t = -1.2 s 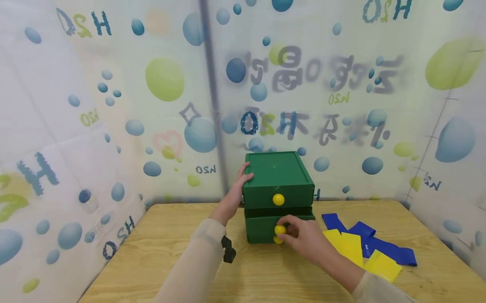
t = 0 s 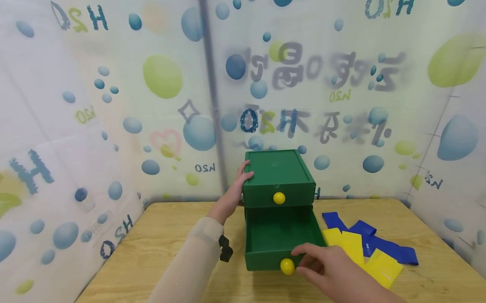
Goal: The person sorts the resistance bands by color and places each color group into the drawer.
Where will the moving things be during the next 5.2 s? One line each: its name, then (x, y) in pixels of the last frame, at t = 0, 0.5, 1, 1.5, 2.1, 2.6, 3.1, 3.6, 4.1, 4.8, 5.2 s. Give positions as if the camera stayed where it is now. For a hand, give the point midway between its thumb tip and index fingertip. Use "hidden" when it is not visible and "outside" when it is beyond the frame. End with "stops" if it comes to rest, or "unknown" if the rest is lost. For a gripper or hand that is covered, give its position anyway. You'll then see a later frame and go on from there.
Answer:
yellow resistance band: (383, 269) (383, 269) (373, 286) (374, 288) (380, 284) (356, 263) (321, 244) (307, 235) (300, 231) stops
right hand: (291, 264) (362, 245) (360, 288) (364, 289) (369, 273) (359, 244) (322, 221) (302, 206) (300, 215) (305, 211) (315, 205)

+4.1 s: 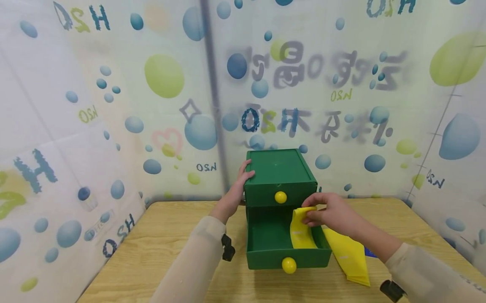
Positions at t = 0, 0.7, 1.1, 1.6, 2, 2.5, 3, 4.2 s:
right hand: (301, 214) (306, 211) (316, 204) (328, 213) (328, 226) (331, 230) (333, 231) (342, 221)

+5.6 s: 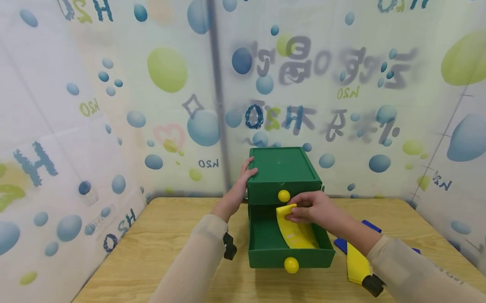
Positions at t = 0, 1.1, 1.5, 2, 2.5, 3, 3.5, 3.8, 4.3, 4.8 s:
yellow resistance band: (358, 263) (358, 263) (358, 263) (358, 263) (360, 258) (359, 258) (360, 258) (360, 258) (359, 258) (359, 250)
right hand: (285, 210) (305, 200) (335, 190) (355, 216) (354, 233) (354, 236) (355, 237) (355, 236) (355, 235) (357, 226)

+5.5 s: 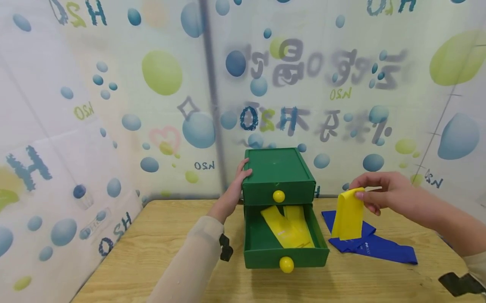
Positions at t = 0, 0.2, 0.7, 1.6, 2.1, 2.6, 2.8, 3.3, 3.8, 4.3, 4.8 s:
yellow resistance band: (349, 215) (336, 213) (268, 230) (259, 235) (257, 228) stops
right hand: (350, 193) (335, 185) (270, 201) (259, 225) (263, 223) (278, 244) (281, 259) (281, 272) (279, 270) (279, 268) (278, 262)

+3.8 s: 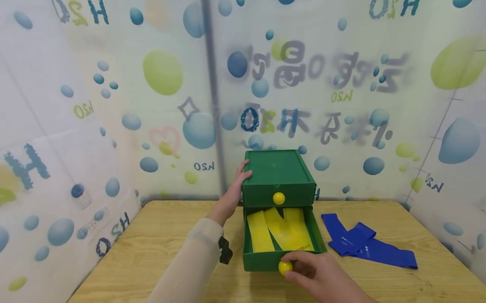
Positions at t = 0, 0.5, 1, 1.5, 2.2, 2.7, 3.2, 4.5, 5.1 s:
green middle drawer with yellow knob: (282, 254) (282, 254) (282, 249) (279, 237) (276, 216) stops
green bottom drawer with yellow knob: hidden hidden hidden hidden (276, 236) (276, 236) (276, 236) (281, 265) (281, 265)
right hand: (279, 272) (279, 271) (278, 264) (274, 248) (271, 221) (272, 239) (271, 240) (314, 242) (354, 217)

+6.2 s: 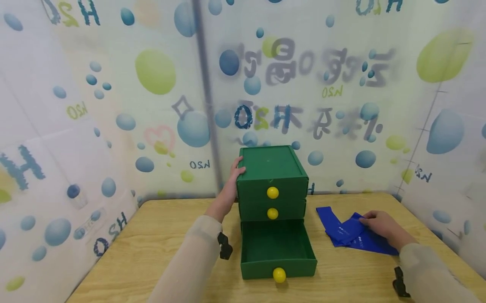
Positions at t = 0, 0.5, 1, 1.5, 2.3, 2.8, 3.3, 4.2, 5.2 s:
blue resistance band: (346, 231) (347, 229) (349, 228) (343, 214) (279, 206) (279, 219) (288, 246) (282, 237) (283, 245)
right hand: (359, 220) (357, 218) (359, 221) (354, 203) (322, 201) (312, 211) (297, 225) (290, 230) (282, 246)

